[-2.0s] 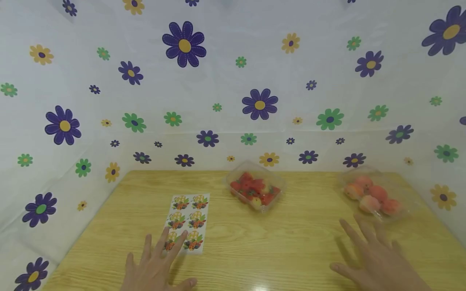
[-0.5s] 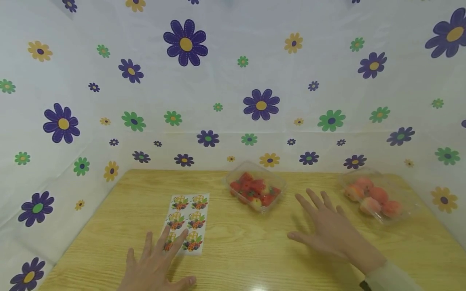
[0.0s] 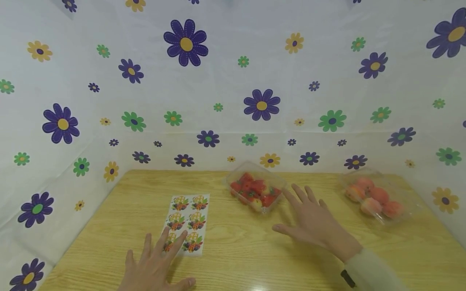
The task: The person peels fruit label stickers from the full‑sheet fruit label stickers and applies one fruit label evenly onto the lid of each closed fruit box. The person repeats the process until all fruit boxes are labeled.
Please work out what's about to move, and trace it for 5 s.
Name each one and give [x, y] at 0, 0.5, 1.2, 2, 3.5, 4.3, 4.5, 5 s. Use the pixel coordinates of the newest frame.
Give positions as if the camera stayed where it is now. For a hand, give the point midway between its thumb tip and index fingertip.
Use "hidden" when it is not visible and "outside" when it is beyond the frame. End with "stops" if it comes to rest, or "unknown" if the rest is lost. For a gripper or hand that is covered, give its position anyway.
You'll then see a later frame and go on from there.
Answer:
right hand: [268, 202] [256, 194] [257, 199] [246, 182] [245, 189] stops

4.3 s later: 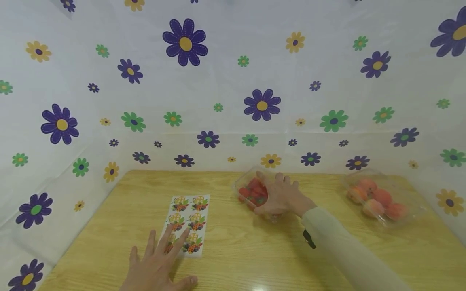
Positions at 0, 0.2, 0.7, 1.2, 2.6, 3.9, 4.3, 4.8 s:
clear plastic box of strawberries: [262, 193] [262, 193] [262, 193] [263, 195] [260, 207] [265, 218] [267, 219] [269, 223]
right hand: [247, 188] [247, 188] [247, 188] [248, 189] [246, 200] [251, 214] [254, 215] [256, 219]

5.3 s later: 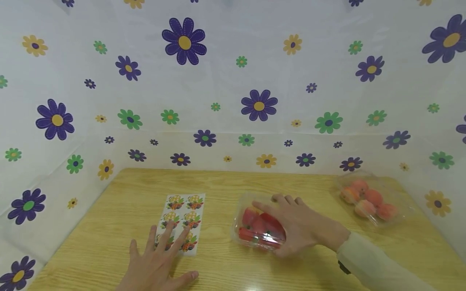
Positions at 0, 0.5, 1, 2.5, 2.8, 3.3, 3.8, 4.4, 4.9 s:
right hand: [253, 221] [251, 225] [253, 228] [254, 232] [259, 232] [263, 231] stops

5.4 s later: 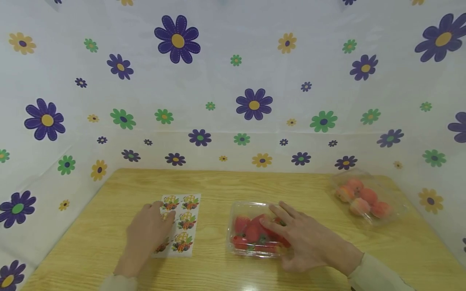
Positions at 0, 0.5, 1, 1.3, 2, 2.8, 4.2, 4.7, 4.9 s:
sheet of fruit label stickers: [175, 223] [176, 224] [175, 228] [175, 228] [174, 228] [177, 231] [183, 227] [190, 230] [192, 230]
single fruit label sticker: [170, 203] [170, 203] [170, 207] [169, 207] [167, 208] [168, 209] [176, 198] [181, 203] [184, 205]
left hand: [166, 207] [165, 222] [165, 226] [165, 226] [164, 221] [162, 214] [163, 204] [167, 209] [169, 210]
right hand: [260, 232] [260, 231] [260, 232] [260, 231] [260, 231] [258, 230] [247, 210] [229, 208] [219, 207]

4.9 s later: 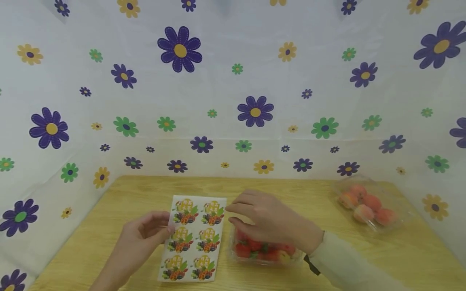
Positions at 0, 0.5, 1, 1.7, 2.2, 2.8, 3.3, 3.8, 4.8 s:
sheet of fruit label stickers: [194, 238] [199, 240] [203, 246] [203, 248] [203, 248] [201, 253] [211, 255] [200, 251] [199, 250]
single fruit label sticker: [186, 212] [189, 216] [192, 221] [192, 224] [191, 224] [190, 228] [192, 232] [186, 227] [186, 225]
left hand: [171, 217] [174, 217] [178, 217] [180, 210] [181, 212] [179, 214] [178, 220] [175, 212] [176, 209]
right hand: [221, 213] [195, 208] [191, 212] [189, 215] [190, 216] stops

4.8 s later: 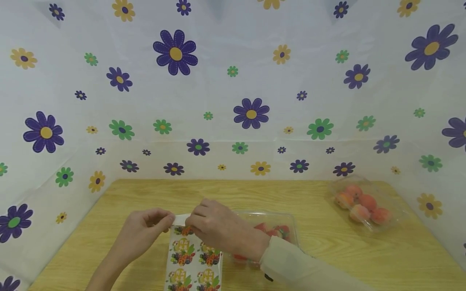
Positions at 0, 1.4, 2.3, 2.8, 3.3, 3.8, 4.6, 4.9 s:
single fruit label sticker: [183, 228] [180, 227] [178, 229] [177, 231] [177, 231] [175, 233] stops
right hand: [185, 222] [183, 227] [183, 229] [182, 230] [183, 230] [182, 231] stops

